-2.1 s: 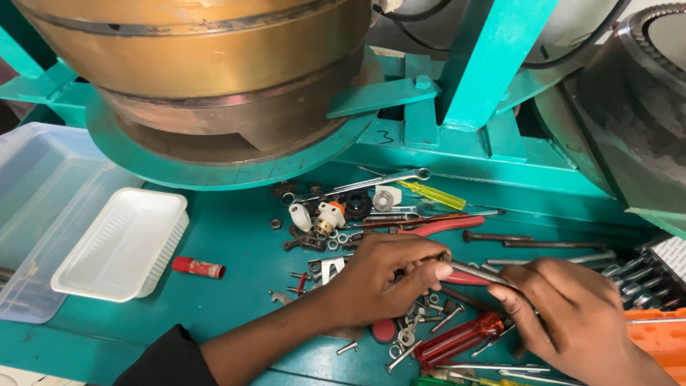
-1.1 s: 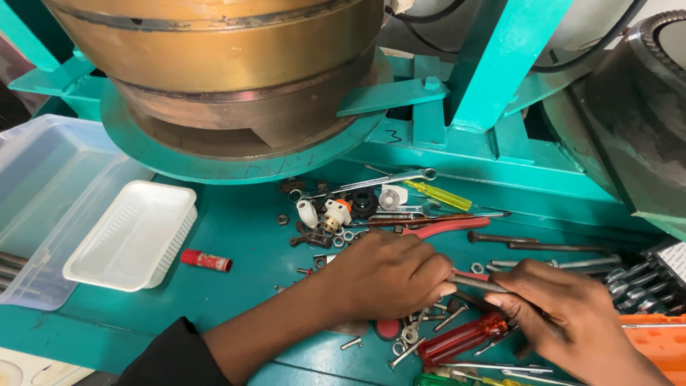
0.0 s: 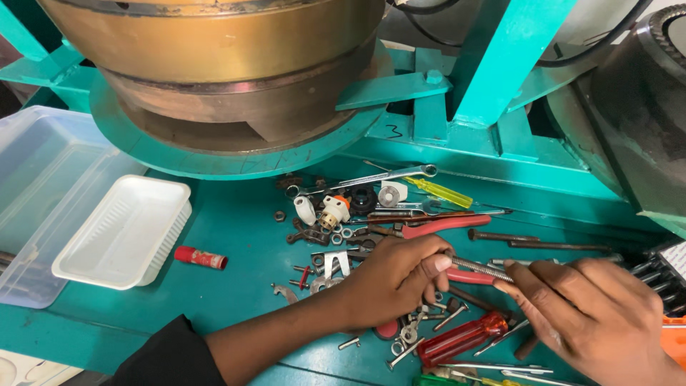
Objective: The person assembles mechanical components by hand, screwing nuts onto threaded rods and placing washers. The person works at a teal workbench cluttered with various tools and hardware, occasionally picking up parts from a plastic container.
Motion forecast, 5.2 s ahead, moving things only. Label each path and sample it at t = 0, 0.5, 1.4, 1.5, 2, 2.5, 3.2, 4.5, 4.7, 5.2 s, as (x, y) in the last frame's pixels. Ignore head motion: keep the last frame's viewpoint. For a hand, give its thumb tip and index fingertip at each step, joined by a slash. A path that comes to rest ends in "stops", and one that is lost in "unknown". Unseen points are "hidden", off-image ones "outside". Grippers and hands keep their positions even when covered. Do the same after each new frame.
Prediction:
long threaded bolt: (504, 277) (503, 284) (500, 295) (504, 290) (522, 291) (520, 279) (504, 281) (487, 296) (486, 297) (480, 294)
left hand: (448, 261)/(449, 270) (429, 275)/(450, 253) (460, 287)/(435, 292) (457, 269)/(432, 297) (444, 248)/(435, 294) (455, 281)/(466, 266) (446, 282)/(460, 260) (426, 296)/(462, 267) (426, 298)/(465, 271) (424, 296)/(459, 265)
right hand: (514, 302)/(512, 272) (508, 305)/(518, 282) (512, 309)/(509, 308) (512, 312)/(523, 291) (553, 314)/(538, 294) (536, 294)/(541, 278) (538, 310)/(524, 281) (496, 305)/(514, 290) (497, 318)/(511, 299) (495, 306)/(509, 291)

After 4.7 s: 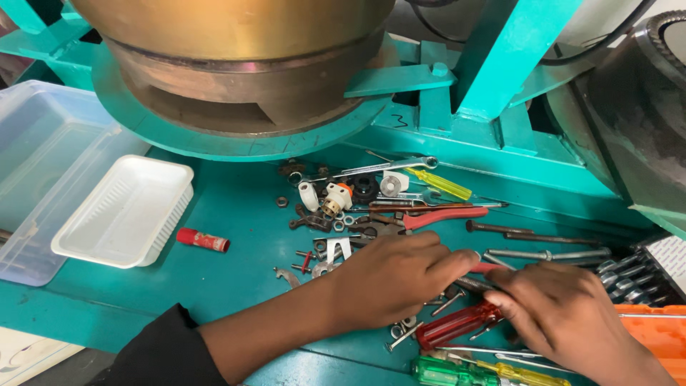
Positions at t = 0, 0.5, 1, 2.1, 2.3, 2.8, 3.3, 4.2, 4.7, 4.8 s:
long threaded bolt: (486, 287) (480, 284) (481, 287) (492, 274) (494, 284) (513, 273) (502, 274) (487, 277) stops
left hand: (428, 286)/(469, 260) (426, 285)/(463, 255) (426, 281)/(462, 249) (451, 276)/(450, 253) (464, 283)/(438, 264) (461, 258)/(445, 261) (443, 233)/(419, 271) (411, 276)/(424, 262) stops
right hand: (493, 308)/(507, 290) (491, 297)/(506, 282) (495, 301)/(498, 279) (510, 285)/(505, 300) (503, 298)/(503, 304) (526, 290)/(527, 263) (527, 291)/(523, 271) (511, 297)/(507, 275) (515, 302)/(502, 276) (515, 301)/(501, 273)

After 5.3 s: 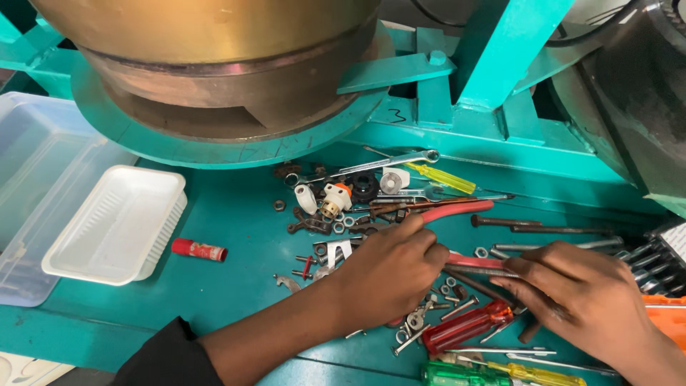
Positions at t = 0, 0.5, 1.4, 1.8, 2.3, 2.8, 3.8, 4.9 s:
long threaded bolt: (504, 273) (517, 259) (502, 275) (510, 270) (513, 258) (508, 250) (507, 250) (490, 235)
left hand: (422, 279)/(431, 261) (422, 245)/(426, 232) (395, 273)/(408, 258) (395, 283)/(406, 269) (414, 268)/(427, 249) (416, 252)/(431, 234) (420, 246)/(431, 230) (415, 249)/(431, 229)
right hand: (512, 292)/(513, 270) (528, 281)/(533, 257) (532, 287)/(528, 275) (554, 277)/(547, 254) (559, 271)/(556, 252) (557, 266)/(550, 251) (554, 266)/(556, 246) (558, 241)/(541, 236)

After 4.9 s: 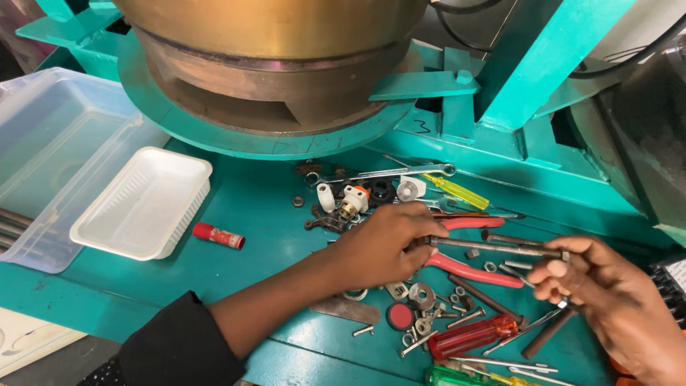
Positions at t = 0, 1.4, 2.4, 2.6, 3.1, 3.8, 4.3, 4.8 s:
long threaded bolt: (502, 249) (504, 250) (523, 273) (533, 276) (548, 305) (536, 289) (537, 276) (539, 283)
dark hex nut: (432, 240) (434, 241) hidden hidden hidden hidden (473, 282) (485, 301)
left hand: (430, 253)/(447, 235) (437, 253)/(445, 233) (428, 268)/(448, 243) (429, 267)/(452, 240) (460, 302)/(446, 286) (444, 286)/(439, 262) (488, 317)/(464, 280) (466, 300)/(454, 285)
right hand: (566, 262)/(548, 256) (560, 272)/(550, 255) (592, 280)/(567, 304) (590, 275)/(572, 312) (600, 321)/(611, 301) (589, 295)/(595, 291) (609, 255)/(583, 284) (593, 248)/(574, 284)

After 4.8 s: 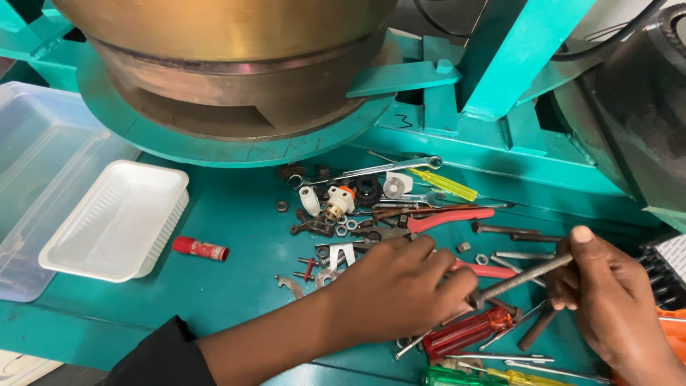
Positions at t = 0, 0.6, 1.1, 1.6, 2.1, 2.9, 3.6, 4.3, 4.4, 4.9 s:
long threaded bolt: (530, 274) (513, 276) (509, 274) (480, 269) (481, 275) (520, 264) (527, 263) (516, 266) (514, 271) (520, 266)
dark hex nut: (476, 299) (454, 264) hidden hidden hidden (433, 227) hidden hidden hidden hidden
flat white electrical socket: (310, 200) (310, 200) (310, 200) (310, 200) (310, 200) (310, 200) (310, 200) (310, 200) (307, 201) (293, 202)
left hand: (457, 299)/(444, 285) (467, 280)/(431, 275) (444, 235)/(408, 286) (430, 219)/(423, 256) (446, 245)/(431, 264) (441, 243)/(433, 238) (384, 241)/(391, 232) (373, 247)/(390, 236) (364, 228)/(375, 213) (342, 219)/(363, 195)
right hand: (581, 234)/(565, 271) (563, 257)/(567, 306) (580, 283)/(566, 306) (562, 276)/(556, 265) (510, 298)/(496, 280) (540, 281)/(541, 259) (520, 284)/(518, 274) (532, 291)/(531, 278) (530, 292)/(531, 278) (530, 278)/(529, 267)

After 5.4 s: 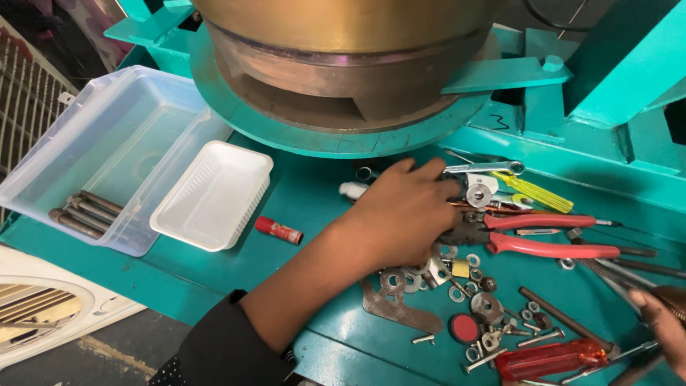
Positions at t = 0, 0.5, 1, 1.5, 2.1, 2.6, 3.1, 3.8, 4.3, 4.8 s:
long threaded bolt: (632, 298) (629, 296) (634, 295) (626, 292) (620, 299) (619, 295) (620, 300) (613, 298) (619, 307) (620, 309)
flat white electrical socket: (353, 191) (323, 191) stops
left hand: (427, 231)/(441, 223) (396, 209)/(421, 201) (397, 191)/(416, 178) (404, 202)/(406, 194) (398, 225)/(419, 214) (396, 199)/(402, 193) (402, 195)/(423, 179) (394, 193)/(402, 185) (440, 218)/(442, 201) (494, 282)/(495, 270)
right hand: (627, 280)/(633, 287) (625, 275)/(631, 284) (630, 271)/(636, 283) (640, 272)/(645, 288) (649, 276)/(652, 295) (645, 269)/(648, 291) (644, 267)/(648, 294) (651, 288)/(664, 313) (641, 282)/(658, 325) (645, 293)/(655, 323)

